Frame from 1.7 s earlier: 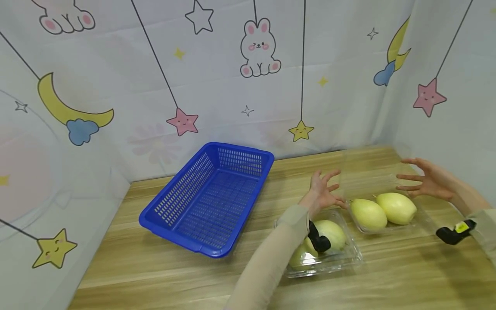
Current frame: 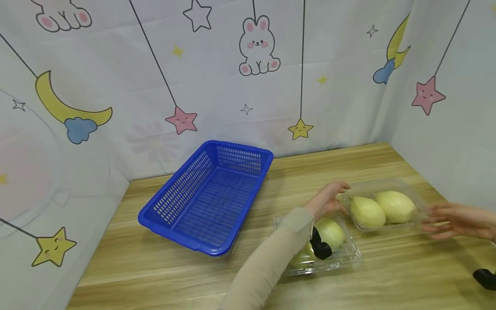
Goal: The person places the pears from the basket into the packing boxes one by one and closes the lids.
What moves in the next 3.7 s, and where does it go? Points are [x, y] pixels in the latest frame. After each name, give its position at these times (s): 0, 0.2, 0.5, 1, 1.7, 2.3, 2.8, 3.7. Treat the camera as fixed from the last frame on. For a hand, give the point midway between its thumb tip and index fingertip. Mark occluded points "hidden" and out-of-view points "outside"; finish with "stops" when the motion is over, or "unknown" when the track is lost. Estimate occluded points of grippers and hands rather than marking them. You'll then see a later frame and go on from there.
left hand: [343, 185] [345, 191] [349, 198] [356, 207] [363, 217] [371, 227] stops

